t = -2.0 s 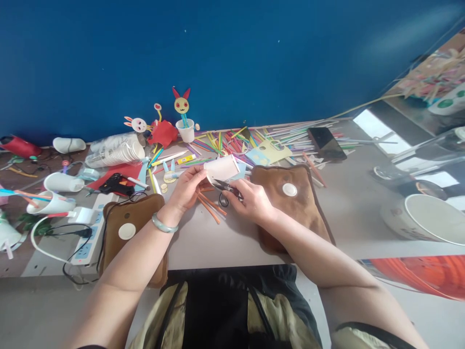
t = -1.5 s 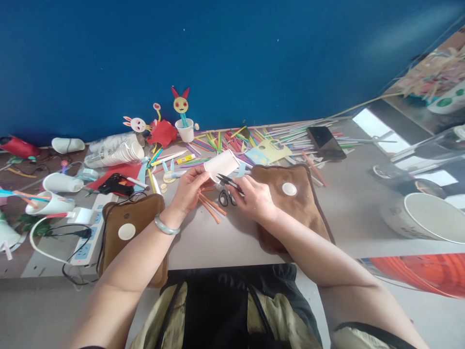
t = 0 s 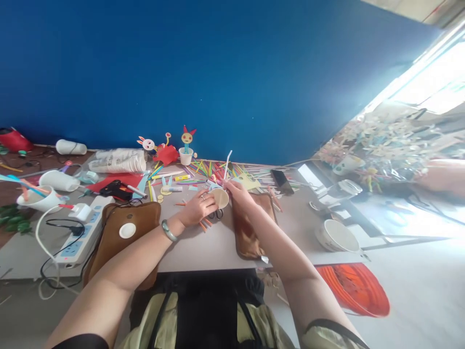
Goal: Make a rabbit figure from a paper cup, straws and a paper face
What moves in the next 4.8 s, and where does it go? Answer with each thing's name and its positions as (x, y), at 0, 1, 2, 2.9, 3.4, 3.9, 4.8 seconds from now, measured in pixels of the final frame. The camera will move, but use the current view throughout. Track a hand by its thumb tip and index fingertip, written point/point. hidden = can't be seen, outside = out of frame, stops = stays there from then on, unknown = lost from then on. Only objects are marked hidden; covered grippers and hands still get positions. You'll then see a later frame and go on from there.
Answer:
white paper cup: (219, 199) (194, 166) (174, 169) (201, 191) (200, 189) (198, 188) (185, 177)
orange straw bundle: (205, 224) (205, 224) (226, 179) (220, 160) (223, 163) (213, 178) (233, 158)
left hand: (214, 212)/(219, 210) (186, 169)/(184, 168) (165, 172)/(165, 171) (198, 198)/(199, 197) (203, 197)/(197, 184) (204, 198)/(189, 175) (194, 185)/(180, 173)
right hand: (222, 181)/(223, 191) (207, 210)/(204, 210) (220, 176)/(226, 183) (213, 165)/(214, 166) (214, 168)/(214, 170) (206, 181)/(205, 183) (222, 165)/(222, 166)

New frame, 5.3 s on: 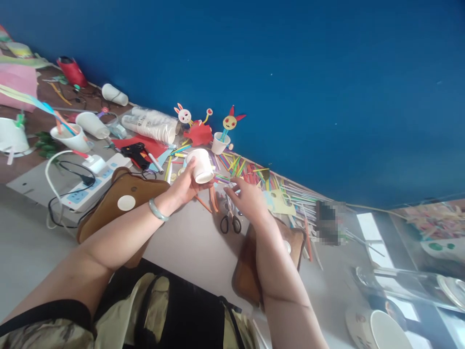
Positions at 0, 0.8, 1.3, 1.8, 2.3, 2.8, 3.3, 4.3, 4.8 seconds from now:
white paper cup: (201, 166) (204, 167) (205, 170) (209, 173) stops
black thread snips: hidden hidden (260, 194) (222, 194) (222, 192) (224, 195) (223, 196) (220, 191) (219, 189)
left hand: (194, 154)/(208, 165) (200, 156)/(209, 164) (202, 159)/(207, 161) (205, 162)/(211, 165) (208, 166)/(215, 168) stops
right hand: (226, 189)/(227, 183) (253, 212)/(247, 207) (250, 192)/(257, 193) (224, 200)/(218, 189) (225, 196)/(221, 188) (224, 199)/(220, 191) (224, 201)/(220, 190) (224, 201)/(224, 187) (225, 201)/(224, 187)

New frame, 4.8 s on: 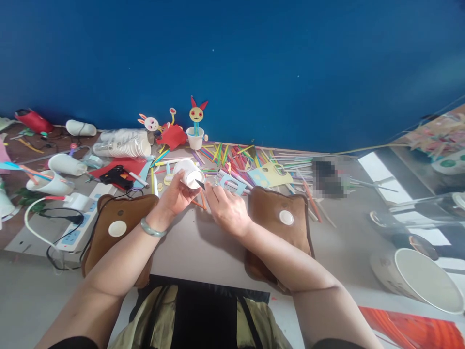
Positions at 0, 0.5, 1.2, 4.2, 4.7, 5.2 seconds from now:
white paper cup: (189, 174) (190, 174) (191, 175) (183, 175) (177, 171) (182, 174)
left hand: (185, 168)/(190, 169) (184, 168)/(191, 170) (185, 168)/(191, 171) (187, 173)/(196, 176) (170, 164)/(187, 169) (175, 166)/(198, 177)
right hand: (211, 195)/(206, 181) (211, 195)/(206, 182) (209, 195)/(205, 181) (201, 187)/(200, 199) (203, 198)/(199, 184) (202, 197)/(200, 186)

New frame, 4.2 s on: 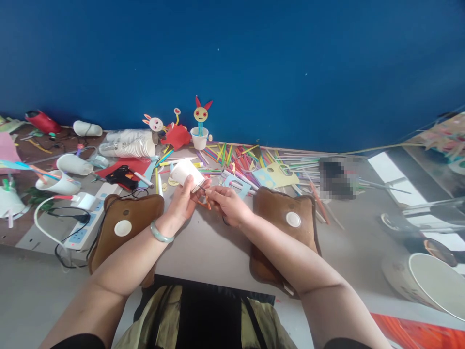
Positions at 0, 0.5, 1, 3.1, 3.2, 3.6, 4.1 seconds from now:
white paper cup: (187, 175) (182, 172) (187, 174) (192, 187) (190, 182) (183, 170) (184, 172)
left hand: (191, 173)/(200, 176) (175, 164)/(192, 169) (180, 167)/(203, 178) (195, 192)/(186, 181) unknown
right hand: (206, 188)/(205, 199) (207, 199)/(204, 184) (207, 198)/(204, 186) (211, 199)/(208, 193) (209, 197)/(205, 194) (204, 196)/(202, 193) (206, 198)/(205, 185)

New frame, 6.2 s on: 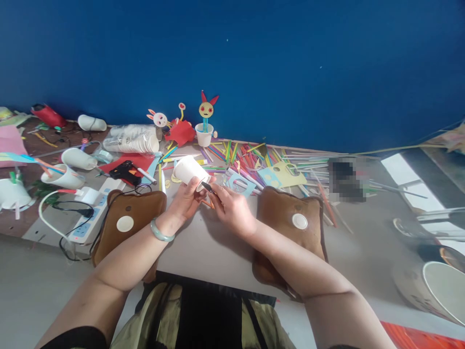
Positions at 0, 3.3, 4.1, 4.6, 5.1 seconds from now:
white paper cup: (190, 172) (194, 172) (181, 165) (184, 167) (185, 167)
black thread snips: (210, 189) (216, 194) (204, 221) (206, 225) (206, 225)
left hand: (200, 173)/(205, 177) (193, 170)/(210, 180) (179, 156)/(193, 168) (183, 160)/(195, 170) (178, 158)/(193, 169)
right hand: (211, 194)/(206, 185) (211, 193)/(215, 204) (210, 220)/(207, 220) (212, 217)/(211, 216) (216, 199)/(217, 202)

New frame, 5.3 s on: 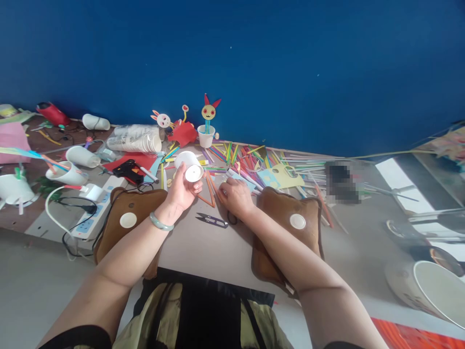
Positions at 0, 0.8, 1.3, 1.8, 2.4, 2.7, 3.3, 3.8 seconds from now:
white paper cup: (189, 167) (207, 182) (199, 174) (190, 166) (197, 169) (209, 181) (218, 187) (219, 188)
orange straw bundle: (211, 189) (218, 182) (222, 177) (234, 154) (212, 191) (219, 195) (261, 171) (233, 188)
left hand: (185, 159)/(198, 170) (213, 187)/(202, 168) (209, 181)/(195, 163) (206, 176)/(199, 166) (204, 178)/(207, 165) (215, 197)/(217, 176) (223, 201)/(220, 179) (224, 201)/(216, 179)
right hand: (219, 189)/(221, 192) (217, 193)/(219, 193) (228, 179)/(230, 182) (230, 171)/(232, 170) (217, 187)/(216, 184) (214, 190)/(218, 192) (239, 176)/(238, 177) (224, 184)/(224, 188)

